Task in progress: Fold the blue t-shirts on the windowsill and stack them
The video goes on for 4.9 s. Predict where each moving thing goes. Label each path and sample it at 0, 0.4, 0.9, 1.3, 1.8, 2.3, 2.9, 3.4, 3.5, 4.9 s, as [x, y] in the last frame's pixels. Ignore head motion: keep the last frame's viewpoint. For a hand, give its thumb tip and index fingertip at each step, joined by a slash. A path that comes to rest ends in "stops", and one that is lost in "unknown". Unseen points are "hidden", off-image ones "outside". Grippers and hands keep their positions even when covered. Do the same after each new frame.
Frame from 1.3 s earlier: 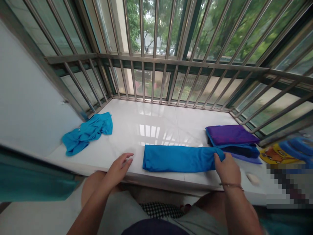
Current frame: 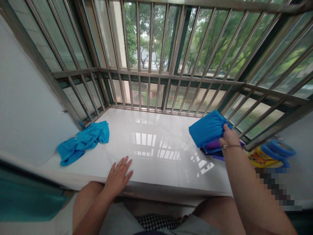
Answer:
turquoise t-shirt with green logo and white bird: [84, 142] [84, 142] [93, 138] [164, 167] [164, 178] [160, 176] [162, 164] [164, 164] [165, 164] [133, 193]
left hand: [130, 171]/[132, 160] [127, 169]/[130, 160] [102, 144]/[101, 145] [149, 188]/[149, 186] [139, 162]/[138, 158] [135, 147]/[132, 148] [117, 157]/[116, 151] [151, 168]/[154, 165] [154, 171]/[157, 167] unknown

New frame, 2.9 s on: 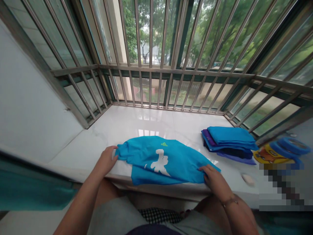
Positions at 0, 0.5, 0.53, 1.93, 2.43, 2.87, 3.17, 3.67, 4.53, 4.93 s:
turquoise t-shirt with green logo and white bird: [164, 161] [167, 162] [167, 162] [135, 190] [128, 190] [146, 170] [156, 159] [153, 153] [150, 160] [154, 158]
left hand: [119, 154]/[119, 149] [153, 166]/[156, 162] [156, 168]/[159, 165] unknown
right hand: [205, 174]/[198, 169] [202, 172]/[197, 165] [201, 169]/[198, 162] [137, 181]/[132, 177] [203, 190]/[204, 191] unknown

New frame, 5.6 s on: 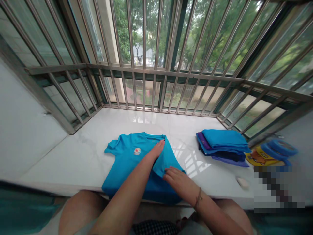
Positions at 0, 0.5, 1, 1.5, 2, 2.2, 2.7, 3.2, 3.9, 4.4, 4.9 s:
turquoise t-shirt with green logo and white bird: [141, 164] [142, 165] [142, 165] [142, 164] [143, 164] [147, 167] [146, 169] [150, 171] [151, 167] [148, 171] [146, 169]
right hand: [167, 180]/[164, 180] [182, 173]/[179, 167] [190, 173]/[184, 166] [190, 176]/[184, 167] [190, 176]/[184, 167] [191, 176]/[185, 167] [190, 175]/[185, 167] [181, 174]/[177, 167] [129, 179]/[128, 173] [142, 150]/[143, 143] [140, 146]/[141, 138]

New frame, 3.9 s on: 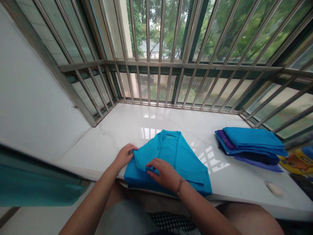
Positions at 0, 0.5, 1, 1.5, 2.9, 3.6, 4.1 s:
left hand: [132, 153]/[139, 150] [132, 154]/[139, 152] [136, 148]/[138, 149] [160, 139]/[161, 132] [154, 136]/[153, 135] [162, 119]/[160, 119] [152, 176]/[154, 171]
right hand: [149, 172]/[147, 166] [158, 145]/[159, 139] [157, 141]/[156, 133] [152, 171]/[151, 170] [193, 144]/[193, 144] [182, 123]/[183, 123] [193, 183]/[188, 179]

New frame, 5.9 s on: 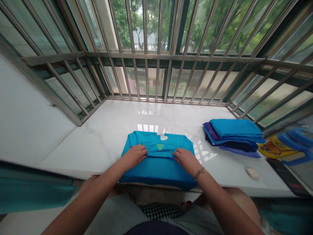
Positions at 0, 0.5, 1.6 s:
left hand: [146, 158]/[146, 157] [145, 148]/[144, 149] [130, 164]/[132, 162]
right hand: [176, 159]/[174, 158] [177, 151]/[178, 151] [192, 171]/[187, 168]

